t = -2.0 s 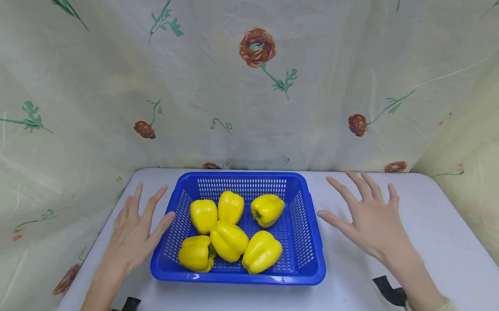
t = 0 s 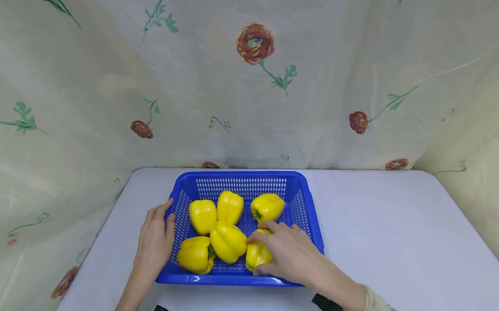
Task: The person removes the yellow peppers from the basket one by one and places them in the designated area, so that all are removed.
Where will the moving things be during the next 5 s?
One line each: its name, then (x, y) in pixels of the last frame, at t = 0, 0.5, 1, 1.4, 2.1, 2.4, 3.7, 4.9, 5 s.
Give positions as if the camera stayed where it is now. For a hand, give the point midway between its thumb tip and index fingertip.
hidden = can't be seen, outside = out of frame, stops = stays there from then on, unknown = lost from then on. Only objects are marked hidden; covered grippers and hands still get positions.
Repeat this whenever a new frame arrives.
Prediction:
yellow bell pepper: (264, 251) (267, 246) (269, 243) (273, 239) (289, 208) (303, 195) (325, 183) (318, 191) (318, 191)
right hand: (256, 251) (262, 250) (262, 244) (267, 240) (282, 212) (296, 200) (317, 184) (310, 192) (311, 192)

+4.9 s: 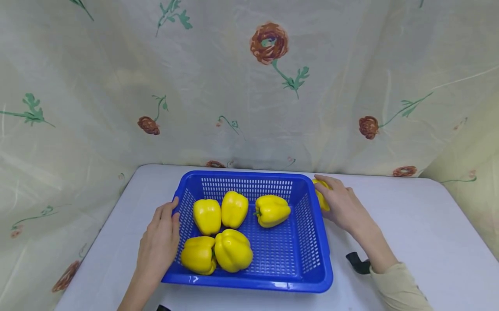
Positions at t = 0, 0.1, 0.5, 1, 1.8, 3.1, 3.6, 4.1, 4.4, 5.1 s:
right hand: (316, 196) (316, 196) (317, 195) (321, 193) (309, 193) (274, 212) (282, 212) (278, 214) stops

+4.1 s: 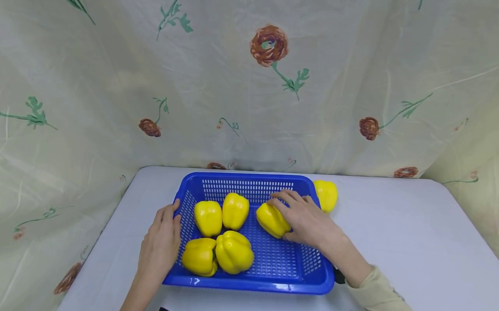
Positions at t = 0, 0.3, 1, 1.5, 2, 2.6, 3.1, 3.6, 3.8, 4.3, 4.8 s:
yellow bell pepper: (274, 219) (276, 219) (277, 220) (282, 214) (291, 206) (303, 196) (322, 188) (341, 184) (347, 185) (357, 189) (352, 196)
right hand: (279, 215) (276, 217) (276, 217) (281, 212) (289, 206) (302, 197) (319, 189) (336, 185) (342, 184) (351, 187) (345, 193)

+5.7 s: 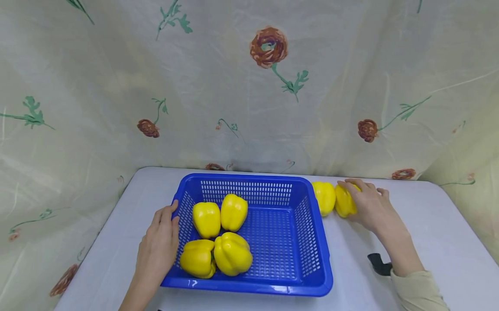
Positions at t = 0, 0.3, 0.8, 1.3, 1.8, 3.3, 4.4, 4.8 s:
right hand: (342, 197) (341, 196) (341, 197) (340, 195) (327, 193) (256, 194) (233, 212) (233, 213)

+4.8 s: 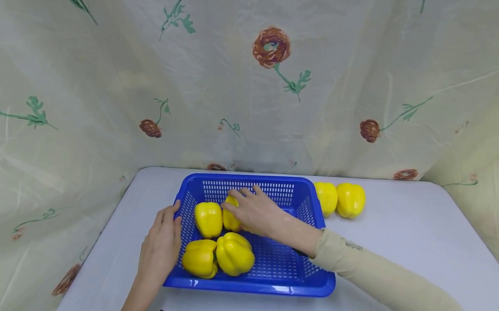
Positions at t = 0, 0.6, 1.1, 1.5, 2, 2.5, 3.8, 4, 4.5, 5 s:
yellow bell pepper: (235, 213) (237, 213) (238, 213) (238, 212) (240, 211) (253, 212) (329, 184) (338, 184) (356, 185) (371, 188)
right hand: (235, 213) (236, 214) (238, 214) (238, 216) (241, 215) (252, 216) (321, 187) (330, 188) (347, 188) (362, 191)

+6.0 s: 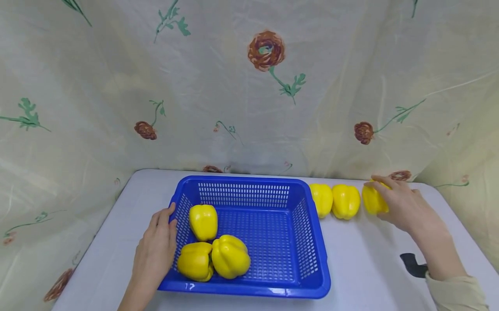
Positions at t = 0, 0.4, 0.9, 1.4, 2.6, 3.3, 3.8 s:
right hand: (369, 197) (366, 201) (363, 201) (361, 201) (359, 200) (359, 200) (347, 195)

